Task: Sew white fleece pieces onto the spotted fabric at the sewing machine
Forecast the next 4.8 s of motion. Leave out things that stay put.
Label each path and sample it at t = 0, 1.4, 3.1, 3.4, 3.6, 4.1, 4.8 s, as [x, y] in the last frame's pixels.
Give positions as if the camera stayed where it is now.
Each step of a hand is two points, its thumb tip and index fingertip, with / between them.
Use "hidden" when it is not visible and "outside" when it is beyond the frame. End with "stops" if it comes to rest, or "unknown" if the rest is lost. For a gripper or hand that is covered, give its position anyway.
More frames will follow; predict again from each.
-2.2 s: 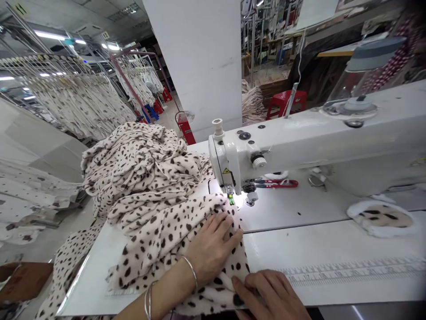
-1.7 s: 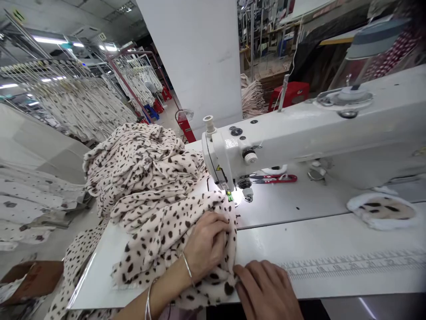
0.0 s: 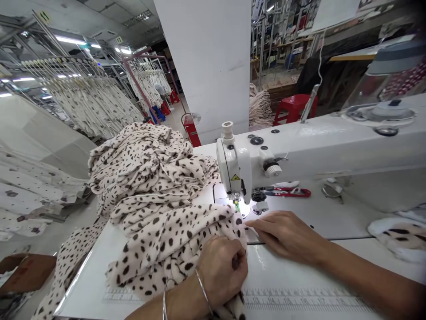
spotted plush fabric garment: [163, 206] [165, 204] [150, 210] stops
white fleece piece with spotted center: hidden hidden [233, 251] [223, 233] [212, 227] [216, 236] [206, 244]
white fleece piece with spotted center: [286, 184] hidden hidden hidden hidden [259, 258] [204, 248]
left hand: [239, 258]/[242, 264] [227, 232]/[237, 225] [240, 249]/[235, 238] [227, 223]/[226, 216] [221, 220]/[214, 215] [207, 201]/[223, 205] [218, 244]/[223, 225]
right hand: [260, 228]/[245, 227] [252, 282]/[258, 296] [263, 213]/[275, 230] [254, 176]/[256, 168] [262, 181]/[267, 177] [273, 269]/[270, 254] [219, 269]/[200, 250]

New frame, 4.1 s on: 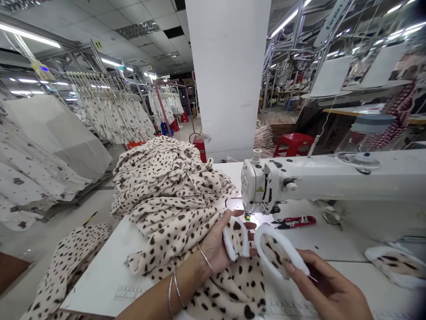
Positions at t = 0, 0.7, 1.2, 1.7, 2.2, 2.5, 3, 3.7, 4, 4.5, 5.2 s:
white fleece piece with spotted center: [236, 238] [233, 238] hidden hidden hidden hidden hidden hidden hidden hidden [248, 246]
white fleece piece with spotted center: [278, 252] [235, 238] [234, 234] [235, 234] [233, 235] [233, 235] [235, 240] [251, 249] [245, 240] [246, 252] [255, 256]
left hand: [230, 207]/[241, 213] [245, 237]/[246, 226] [236, 220]/[243, 214] [239, 219]/[245, 217] [240, 221]/[244, 218] [243, 226]/[246, 220] [245, 226]/[246, 217] [258, 269]/[269, 236] [249, 231]/[254, 227] [255, 243]/[259, 235] [257, 250]/[256, 233]
right hand: [288, 265]/[284, 257] [237, 268]/[225, 246] [245, 243]/[239, 244] [233, 246]/[234, 235] [246, 238]/[235, 240] [243, 244]/[236, 236] [242, 249]/[239, 242] [259, 234]/[255, 229] [252, 242]/[250, 236] [255, 245]/[256, 239] [260, 256]/[258, 249]

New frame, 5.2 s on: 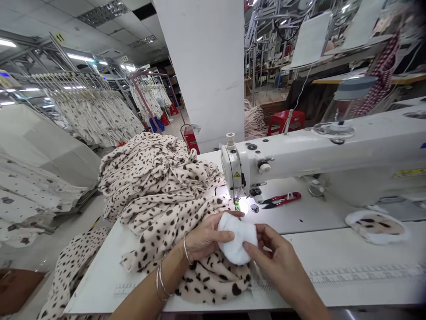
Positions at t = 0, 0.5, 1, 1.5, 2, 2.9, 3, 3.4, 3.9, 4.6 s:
white fleece piece with spotted center: [232, 233] [221, 225] [231, 230] [233, 230] [235, 229] [233, 231] [233, 231] [238, 224] [239, 227] [242, 223]
white fleece piece with spotted center: [240, 241] [269, 199] [266, 189] stops
left hand: [238, 236]/[241, 218] [228, 222]/[223, 216] [235, 224]/[237, 212] [233, 220]/[235, 218] [234, 220]/[236, 218] [231, 223]/[233, 221] [231, 221]/[233, 219] [241, 226]/[247, 228] [243, 238]/[246, 226] [240, 232]/[248, 226]
right hand: [244, 241]/[245, 233] [273, 197]/[273, 193] [269, 197]/[275, 204] [264, 244]/[256, 248] [264, 257]/[246, 252] [257, 243]/[246, 241] [257, 244]/[246, 242] [252, 244]/[250, 247] [259, 250]/[251, 258] [261, 258]/[248, 258]

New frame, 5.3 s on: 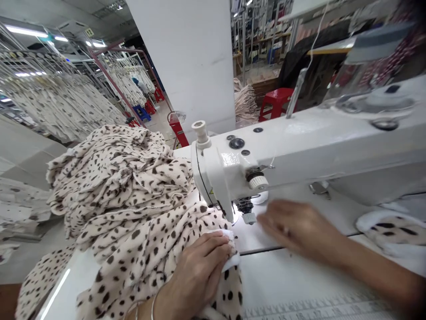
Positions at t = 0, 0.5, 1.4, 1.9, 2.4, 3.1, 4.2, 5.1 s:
white fleece piece with spotted center: [227, 249] [224, 253] [218, 232] [218, 229] [215, 225] [215, 223] [211, 219] [212, 216]
red thread snips: hidden [292, 188] [252, 225] [246, 223] [244, 222] [245, 221] [243, 224] [250, 225]
left hand: [225, 254]/[237, 249] [226, 259]/[236, 256] [222, 238]/[232, 234] [220, 232]/[230, 230] [220, 231]/[230, 229] [215, 238]/[231, 230] [218, 236]/[231, 232] [222, 231]/[226, 230]
right hand: [263, 221]/[266, 230] [301, 187]/[298, 193] [251, 225]/[257, 236] [246, 224]/[253, 232] [247, 221]/[252, 227] [250, 221]/[261, 233] [249, 222]/[250, 226] [255, 224]/[253, 223]

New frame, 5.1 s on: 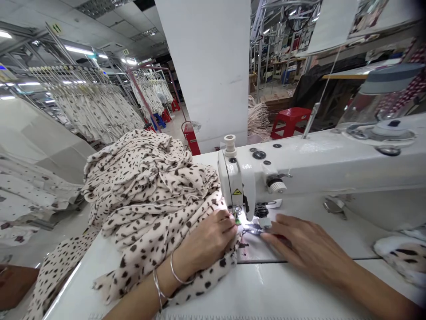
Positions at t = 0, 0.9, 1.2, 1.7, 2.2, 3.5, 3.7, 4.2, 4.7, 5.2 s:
spotted plush fabric garment: [160, 206] [162, 205] [161, 205] [159, 205] [160, 205] [152, 212] [154, 212] [139, 230] [127, 234] [133, 232]
white fleece piece with spotted center: [226, 220] [225, 220] [225, 219] [223, 217] [223, 211] [220, 210] [221, 210] [192, 282] [173, 289] [182, 283]
red thread snips: [263, 232] [265, 232] [259, 231] [278, 220] [298, 231] stops
left hand: [236, 234]/[239, 234] [240, 242]/[247, 237] [238, 240]/[247, 237] [231, 232]/[242, 233] [234, 229]/[236, 233] [226, 224]/[237, 228] [224, 227]/[236, 228] [184, 318]/[197, 309] [161, 270]/[159, 284] [186, 278]/[190, 278]
right hand: [268, 231]/[266, 232] [271, 229]/[274, 235] [265, 229]/[272, 241] [278, 221]/[277, 222] [255, 260]/[235, 261] [248, 264]/[236, 262] [262, 235]/[259, 239] [239, 282]/[218, 276] [196, 261]/[193, 263] [200, 273]/[193, 274]

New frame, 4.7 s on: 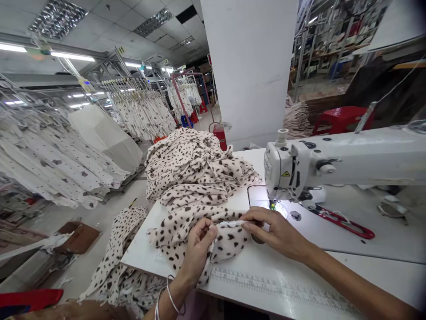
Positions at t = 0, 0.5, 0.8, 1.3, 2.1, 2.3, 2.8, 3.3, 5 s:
spotted plush fabric garment: [192, 196] [195, 195] [193, 195] [190, 197] [192, 197] [192, 197] [193, 198] [191, 195] [206, 199]
white fleece piece with spotted center: [225, 237] [233, 235] [236, 248] [242, 226] [249, 262] [251, 263] [251, 251] [240, 223] [262, 221]
left hand: [217, 222]/[212, 234] [235, 232]/[238, 234] [233, 227]/[239, 238] [257, 240]/[257, 223] [229, 256]/[232, 266] [232, 258]/[240, 263] [243, 250]/[244, 244] [248, 221]/[235, 228] [271, 265]/[288, 265]
right hand: [244, 221]/[239, 225] [248, 230]/[241, 230] [250, 225]/[243, 229] [256, 234]/[243, 233] [272, 258]/[260, 259] [267, 259]/[261, 260] [261, 256]/[260, 255] [233, 244]/[244, 218] [322, 291]/[329, 295]

